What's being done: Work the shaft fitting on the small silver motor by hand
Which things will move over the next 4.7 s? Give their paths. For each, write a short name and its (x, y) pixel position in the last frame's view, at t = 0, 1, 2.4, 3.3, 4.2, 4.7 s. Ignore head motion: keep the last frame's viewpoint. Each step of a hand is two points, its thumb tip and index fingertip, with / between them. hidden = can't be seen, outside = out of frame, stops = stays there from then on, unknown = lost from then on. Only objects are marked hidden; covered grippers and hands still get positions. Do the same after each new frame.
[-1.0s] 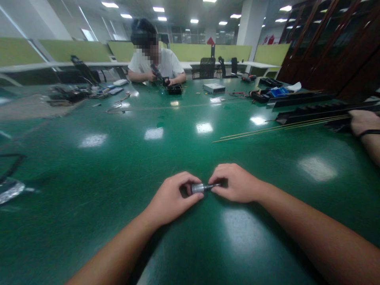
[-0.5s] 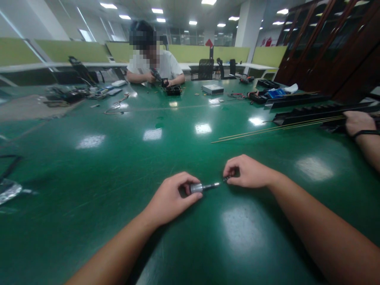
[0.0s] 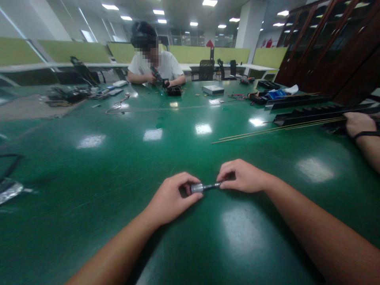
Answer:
small dark shaft fitting: (220, 184) (206, 188) (212, 188) (224, 182) (207, 189) (207, 190)
right hand: (221, 189)/(218, 187) (208, 192)/(205, 190) (215, 192)/(212, 191) (225, 185)/(223, 183) (208, 193)/(205, 191) (209, 195)/(206, 192)

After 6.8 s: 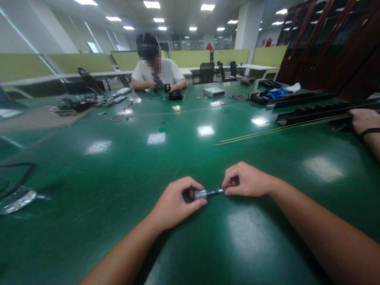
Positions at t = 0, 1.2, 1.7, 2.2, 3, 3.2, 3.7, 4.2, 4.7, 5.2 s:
small silver motor with shaft: (201, 195) (197, 190) (198, 188) (196, 187) (196, 187) (195, 187) (196, 187) (196, 188) (198, 187) (199, 188)
small dark shaft fitting: (224, 190) (206, 188) (206, 187) (204, 186) (206, 186) (209, 184) (216, 183) (223, 181) (227, 178) (207, 186)
left hand: (205, 200)/(204, 194) (200, 196)/(197, 191) (200, 193)/(197, 189) (198, 192)/(196, 187) (197, 193)/(195, 188) (196, 193)/(195, 188) (197, 193)/(195, 188) (196, 194)/(195, 189) (201, 192)/(198, 189) (201, 193)/(199, 188)
right hand: (226, 195)/(223, 192) (204, 192)/(202, 190) (206, 190)/(202, 187) (205, 190)/(204, 187) (209, 190)/(210, 188) (211, 189)/(211, 186) (218, 187)/(217, 185) (225, 185)/(226, 183) (228, 183)/(228, 181) (208, 190)/(208, 187)

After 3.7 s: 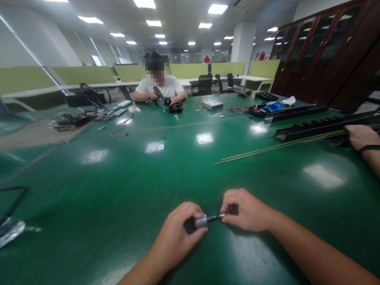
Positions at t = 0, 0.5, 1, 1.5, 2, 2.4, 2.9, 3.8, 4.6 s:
small silver motor with shaft: (201, 222) (201, 222) (204, 221) (205, 221) (204, 222) (204, 223) (205, 225) stops
small dark shaft fitting: (223, 215) (229, 212) (234, 210) (213, 218) (211, 220) (212, 221) (214, 223) (213, 226) (230, 218)
left hand: (202, 228)/(201, 224) (202, 230)/(201, 225) (206, 228)/(204, 224) (207, 227)/(205, 223) (208, 223)/(207, 223) (208, 227)/(206, 223) (209, 231)/(206, 226) (208, 233)/(205, 229) (208, 234)/(205, 229)
right hand: (224, 221)/(224, 219) (232, 218)/(232, 215) (234, 215)/(234, 212) (214, 223)/(213, 220) (213, 225)/(211, 222) (214, 227)/(211, 223) (217, 229)/(214, 224) (217, 230)/(215, 228) (232, 223)/(230, 220)

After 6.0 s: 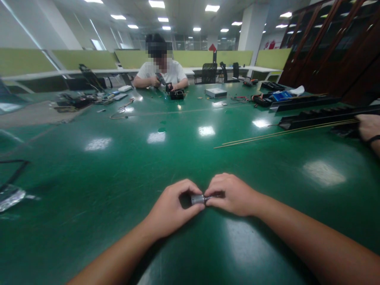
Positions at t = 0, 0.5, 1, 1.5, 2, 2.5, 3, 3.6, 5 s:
small dark shaft fitting: (206, 199) (207, 198) (207, 198) (212, 197) (219, 194) (227, 191) (222, 191) (206, 198) (212, 197)
right hand: (206, 204)/(204, 201) (209, 204)/(205, 201) (208, 203)/(206, 201) (215, 201)/(213, 199) (222, 198)/(220, 197) (230, 195)/(227, 194) (224, 198)/(221, 195) (207, 203)/(204, 199) (214, 203)/(212, 200)

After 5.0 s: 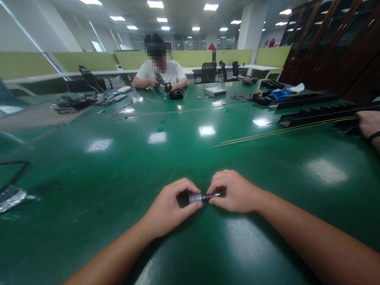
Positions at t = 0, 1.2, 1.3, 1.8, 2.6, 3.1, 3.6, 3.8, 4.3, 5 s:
small dark shaft fitting: (209, 196) (225, 191) (223, 192) (203, 199) (204, 198) (205, 198) (209, 198) (210, 198) (213, 196) (224, 189)
right hand: (211, 202)/(209, 199) (227, 196)/(225, 194) (227, 197)/(224, 194) (204, 203)/(201, 200) (206, 204)/(203, 200) (208, 204)/(205, 201) (212, 203)/(209, 200) (212, 203)/(210, 200) (217, 201)/(214, 199) (226, 193)/(222, 191)

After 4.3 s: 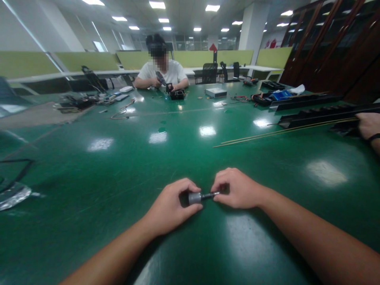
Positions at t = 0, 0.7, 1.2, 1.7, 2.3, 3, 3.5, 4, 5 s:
small dark shaft fitting: (213, 195) (224, 187) (205, 196) (204, 195) (205, 196) (206, 197) (206, 196) (207, 195) (218, 193)
right hand: (216, 200)/(214, 197) (226, 191)/(222, 190) (205, 199)/(202, 196) (204, 200)/(201, 196) (206, 202)/(204, 198) (208, 202)/(205, 199) (209, 201)/(206, 198) (209, 201)/(206, 198) (222, 197)/(218, 195)

